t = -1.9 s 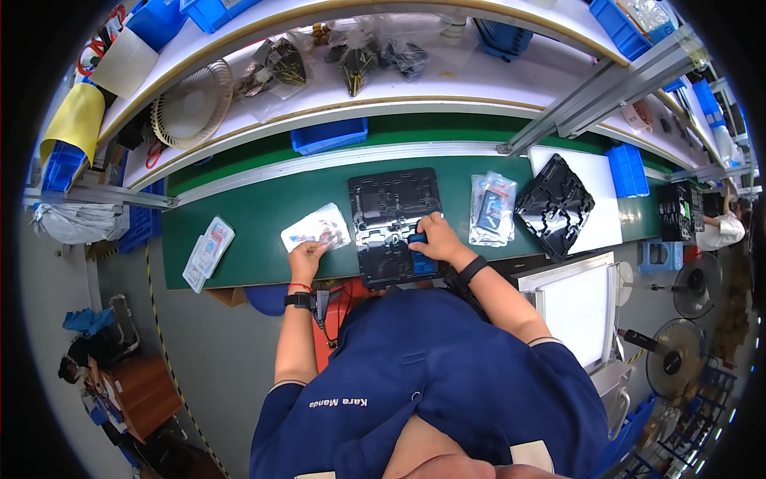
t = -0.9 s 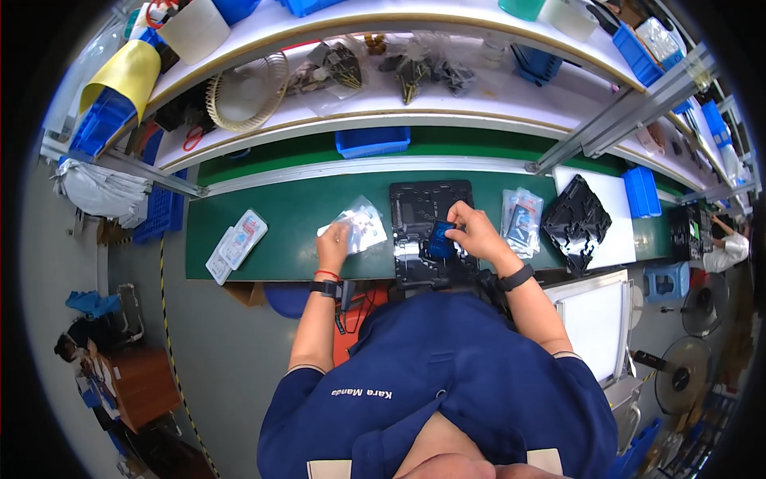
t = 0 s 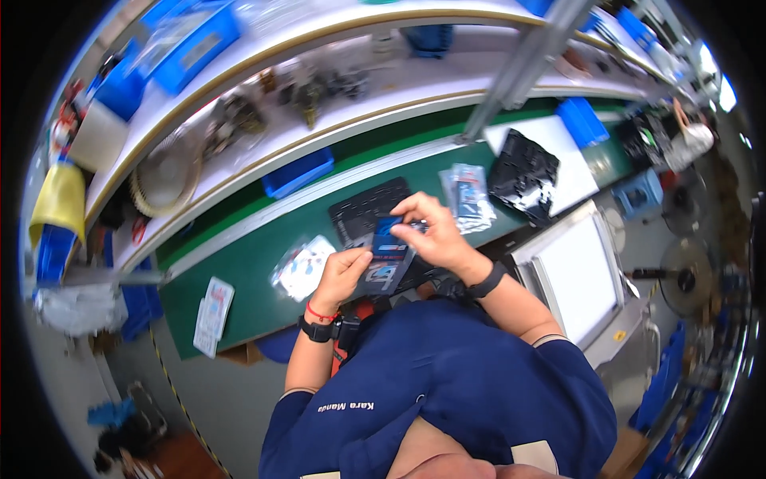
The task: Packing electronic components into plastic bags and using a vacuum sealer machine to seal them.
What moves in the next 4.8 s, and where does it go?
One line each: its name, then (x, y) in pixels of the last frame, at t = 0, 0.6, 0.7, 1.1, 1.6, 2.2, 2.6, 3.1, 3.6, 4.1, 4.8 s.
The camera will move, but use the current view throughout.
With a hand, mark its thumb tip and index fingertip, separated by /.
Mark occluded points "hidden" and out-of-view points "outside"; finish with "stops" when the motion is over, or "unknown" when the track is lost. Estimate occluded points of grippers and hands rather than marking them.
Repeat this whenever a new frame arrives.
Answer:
stack of bagged batteries: (468, 198) (479, 196) (461, 202) (452, 210) (458, 216) (456, 207) (539, 222) (550, 237) (540, 240) stops
blue battery in clear bag: hidden hidden hidden hidden hidden hidden hidden (617, 246) (594, 231) (598, 231) (603, 227)
left hand: (371, 257)/(380, 254) (463, 184)/(449, 185) (456, 193)/(430, 191) (454, 215)/(448, 211) (458, 231)/(452, 208) (457, 231)/(459, 214) (526, 240)/(528, 233) (547, 245)/(545, 247) (540, 252)/(537, 247) stops
right hand: (398, 230)/(398, 216) (486, 204)/(492, 197) (470, 209)/(479, 201) (450, 226)/(463, 209) (462, 227)/(472, 200) (462, 233)/(468, 212) (542, 244)/(554, 236) (583, 256)/(582, 253) (575, 237)/(573, 241) (578, 239)/(579, 243) (576, 234)/(576, 237)

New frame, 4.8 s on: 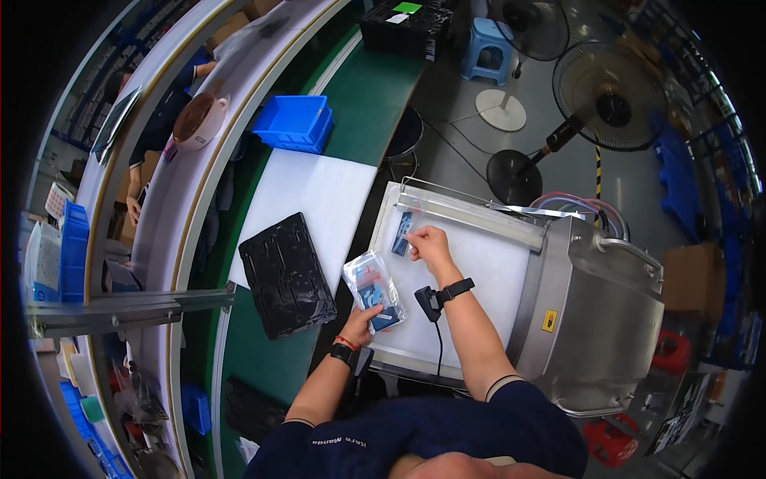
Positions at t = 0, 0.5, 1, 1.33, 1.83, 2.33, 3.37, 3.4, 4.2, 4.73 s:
stack of bagged batteries: (373, 292) (376, 291) (374, 292) (374, 291) (383, 282) (385, 278) (407, 270) (405, 269) (412, 273) (404, 279)
blue battery in clear bag: hidden hidden hidden hidden hidden hidden (437, 265) (442, 262) (471, 250) (471, 250)
blue battery in clear bag: hidden hidden hidden hidden hidden hidden hidden hidden (437, 272) (490, 257)
left hand: (380, 306)/(382, 295) (383, 307)/(385, 296) (381, 308)/(382, 296) (382, 308)/(383, 296) (394, 302)/(394, 290) (391, 292)/(395, 286) (407, 287)/(412, 281) (406, 287)/(411, 281) (419, 289)/(420, 282) (410, 291)/(411, 287)
right hand: (408, 236)/(412, 237) (415, 238)/(420, 234) (414, 248)/(419, 236) (417, 244)/(419, 232) (406, 281)/(414, 273) (448, 246)/(445, 244) (439, 274)/(437, 273) (443, 272)/(440, 270) (439, 274)/(442, 273) (500, 255)/(514, 245)

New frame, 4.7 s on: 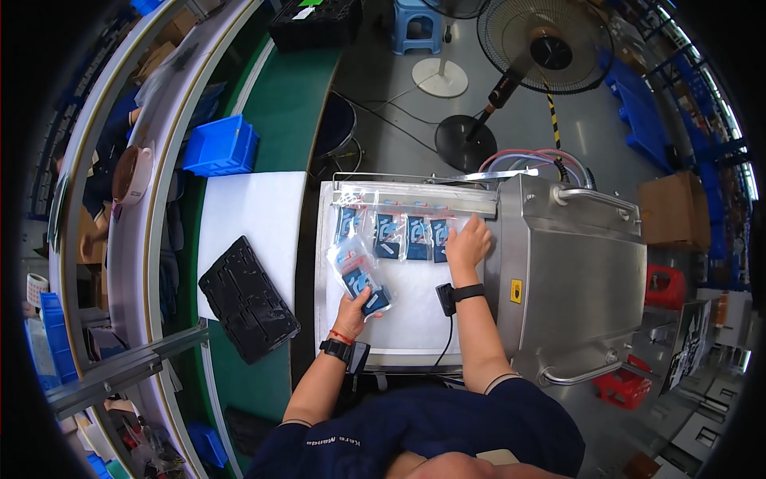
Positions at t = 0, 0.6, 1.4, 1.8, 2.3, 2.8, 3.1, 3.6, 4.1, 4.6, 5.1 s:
stack of bagged batteries: (360, 277) (353, 283) (367, 343) (351, 351) (300, 361) (315, 360) (346, 351) (332, 348) (357, 348) (387, 337) hidden
left hand: (368, 288)/(370, 283) (361, 293)/(364, 288) (343, 324)/(376, 315) (346, 351)/(354, 335) (297, 364)/(300, 350) (315, 362)/(317, 345) (345, 355)/(347, 338) (339, 352)/(343, 332) (365, 349)/(371, 333) (388, 344)/(390, 328) (395, 342)/(390, 317)
right hand: (456, 230)/(469, 217) (434, 201)/(435, 194) (377, 319)/(366, 297) (353, 344)/(360, 328) (355, 321)/(359, 316) (358, 326)/(380, 325) (357, 342)/(363, 338) (387, 320)/(407, 312) (405, 316)/(410, 311) (393, 333)/(398, 326) (434, 323)/(447, 320)

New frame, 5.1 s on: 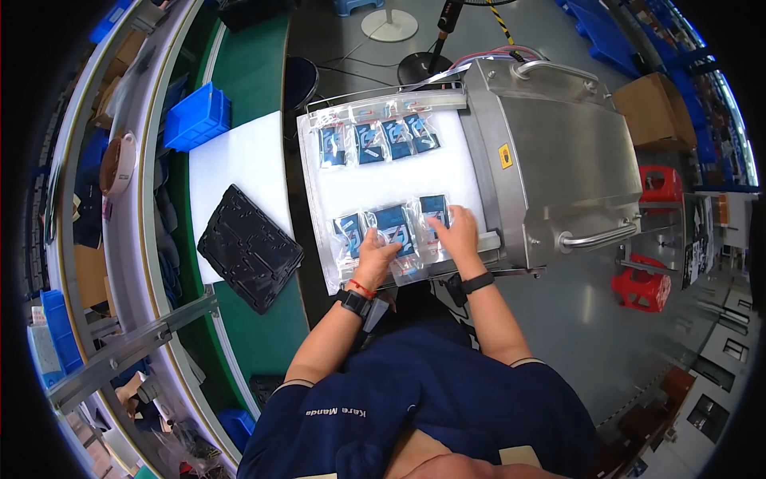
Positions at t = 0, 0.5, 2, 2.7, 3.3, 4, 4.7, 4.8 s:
blue battery in clear bag: (436, 222) (461, 218) stops
blue battery in clear bag: (396, 236) (437, 219) stops
wire bag clamp bar: (378, 90) (378, 90) (378, 90) (378, 90) (378, 90) (374, 102) (378, 105) (378, 108)
wire bag clamp bar: (425, 280) (425, 280) (415, 278) (420, 252) stops
left hand: (401, 246)/(390, 226) (423, 283)/(421, 265) (371, 286)/(375, 286) (387, 280)/(395, 266) (392, 279)/(391, 272) (375, 271)/(374, 266) (371, 262)/(371, 257) (372, 262)/(371, 257)
right hand: (436, 221)/(448, 215) (467, 220)/(480, 204) (451, 267)/(443, 249) (467, 259)/(466, 256) (431, 164)/(431, 153) (408, 115)/(403, 99) (414, 105)/(416, 98) (417, 107)/(418, 101)

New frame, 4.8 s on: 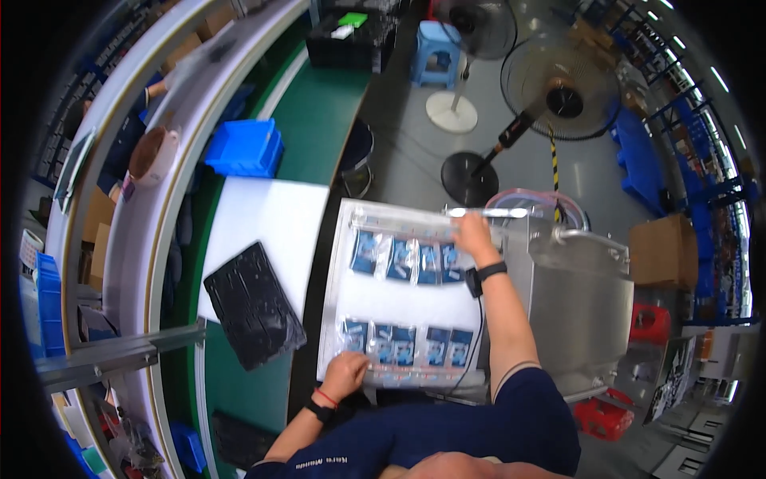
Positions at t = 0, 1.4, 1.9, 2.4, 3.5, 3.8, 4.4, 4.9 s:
steel vacuum sealer lid: (576, 311) (576, 311) (570, 306) (558, 310) (400, 303) (408, 314) (399, 302) (399, 302)
black plastic tray: (254, 305) (254, 305) (250, 306) (234, 306) (226, 306) (214, 326) (217, 340) (227, 308)
left hand: (366, 367)/(366, 363) (366, 366)/(368, 362) (309, 343)/(288, 320) (291, 348)/(271, 327) (288, 342)/(264, 323) (291, 353)/(266, 336) (298, 460)/(292, 458) outside
right hand: (454, 233)/(457, 227) (463, 240)/(467, 224) (549, 382)/(557, 388) (545, 395)/(553, 406) (369, 380)/(392, 384) (378, 369)/(398, 370) (296, 381)/(301, 366) (276, 298)/(283, 271)

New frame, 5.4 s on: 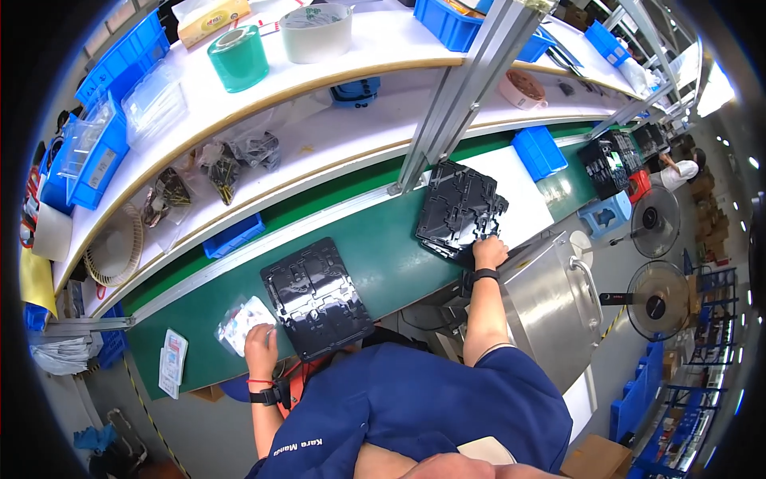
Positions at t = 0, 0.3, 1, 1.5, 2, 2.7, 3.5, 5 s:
black plastic tray: (460, 208) (466, 205) (469, 214) (472, 197) (472, 197) hidden hidden hidden
black plastic tray: (316, 299) (318, 299) (315, 301) (324, 293) (466, 240) (462, 220) (453, 227) (453, 227)
blue phone battery: hidden hidden hidden hidden (314, 273) (314, 273) (322, 272) (265, 312)
left hand: (272, 334)/(271, 329) (285, 327)/(283, 324) (289, 335)/(283, 336) (299, 324)/(292, 311) (320, 310)/(316, 301) (270, 340)/(270, 339) (269, 338)/(262, 329) (274, 324)/(275, 311)
right hand: (486, 243)/(490, 244) (486, 238)/(498, 238) (486, 263)/(493, 261) (435, 254)/(444, 245) (509, 252)/(513, 236) (474, 248)/(497, 233) (329, 271)/(325, 262) (292, 309)/(296, 308)

